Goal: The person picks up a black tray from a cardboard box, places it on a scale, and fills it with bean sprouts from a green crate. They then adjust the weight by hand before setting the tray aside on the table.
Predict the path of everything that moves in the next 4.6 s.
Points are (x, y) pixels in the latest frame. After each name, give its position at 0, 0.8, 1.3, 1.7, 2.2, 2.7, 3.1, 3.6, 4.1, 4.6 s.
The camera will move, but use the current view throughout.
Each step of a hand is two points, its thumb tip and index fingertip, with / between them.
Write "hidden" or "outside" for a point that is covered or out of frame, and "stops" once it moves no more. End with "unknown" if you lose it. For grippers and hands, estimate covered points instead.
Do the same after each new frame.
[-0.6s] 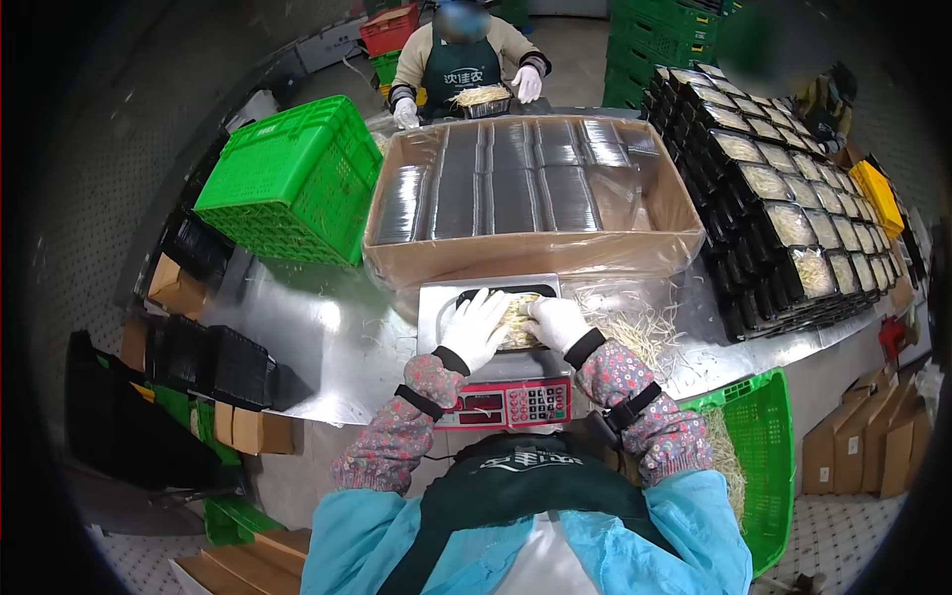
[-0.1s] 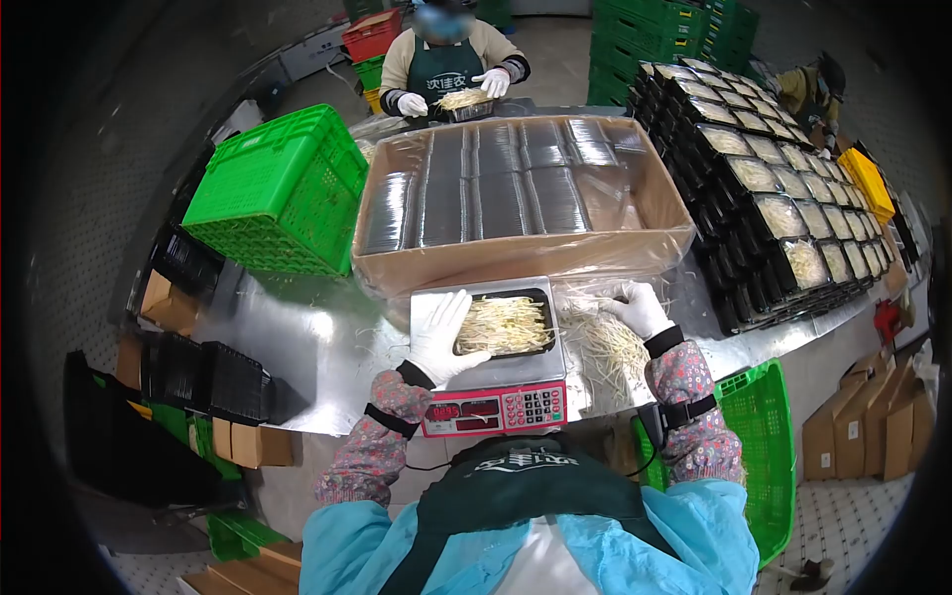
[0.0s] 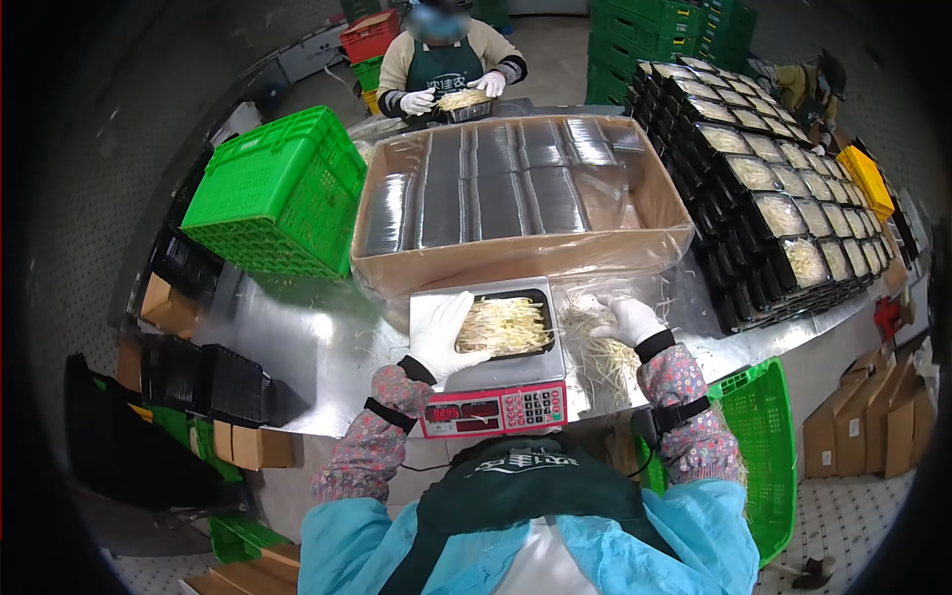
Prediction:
left hand: (485, 352)/(471, 295) (513, 348)/(502, 301) (506, 351)/(474, 292) (452, 359)/(420, 310) (423, 341)/(410, 309) (421, 343)/(409, 313) (508, 338)/(493, 297) (512, 338)/(490, 294) (385, 383)/(376, 366) (375, 378)/(375, 362)
right hand: (593, 327)/(597, 300) (546, 342)/(543, 324) (546, 301)/(545, 299) (546, 309)/(543, 295) (555, 327)/(557, 322) (510, 320)/(510, 313) (510, 300)/(517, 283) (564, 225)/(573, 199) (597, 197)/(599, 188) (608, 177)/(611, 178)

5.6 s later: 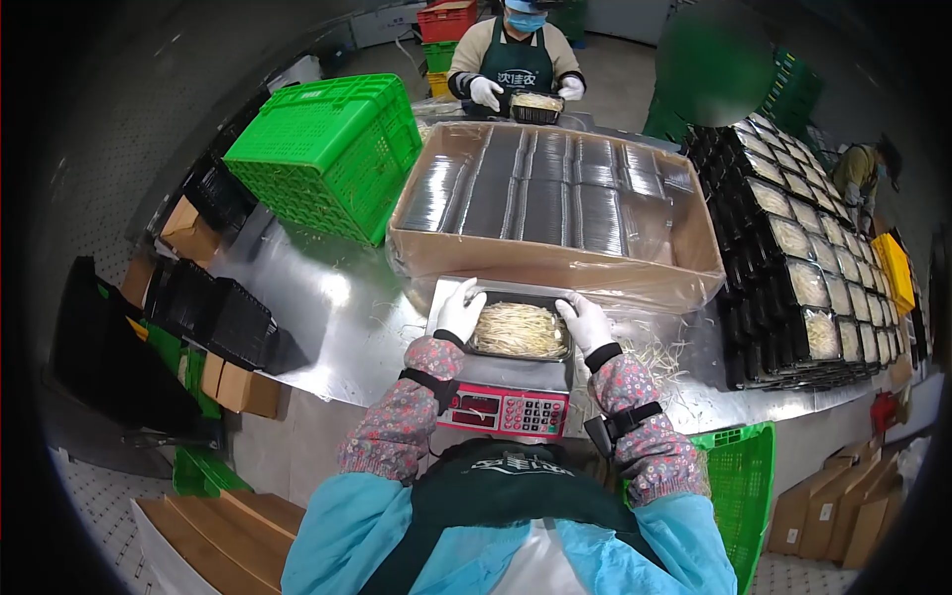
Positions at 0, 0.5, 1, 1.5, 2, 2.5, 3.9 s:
black tray of bean sprouts: (519, 329) (520, 330) (542, 345) (697, 353) (681, 340) (719, 326) (738, 349)
clear plastic lid: (519, 323) (520, 327) (543, 344) (687, 352) hidden hidden (738, 349)
left hand: (482, 298)/(477, 281) (479, 320)/(477, 318) (487, 347)/(481, 337) (541, 326)/(547, 311) (540, 333)/(546, 323) (526, 344)/(531, 333) (390, 68)/(392, 56)
right hand: (561, 303)/(565, 297) (564, 324)/(572, 332) (586, 364)/(596, 355) (710, 359)/(718, 355) (677, 353)/(679, 343) (702, 328)/(702, 320) (585, 250)/(618, 185)

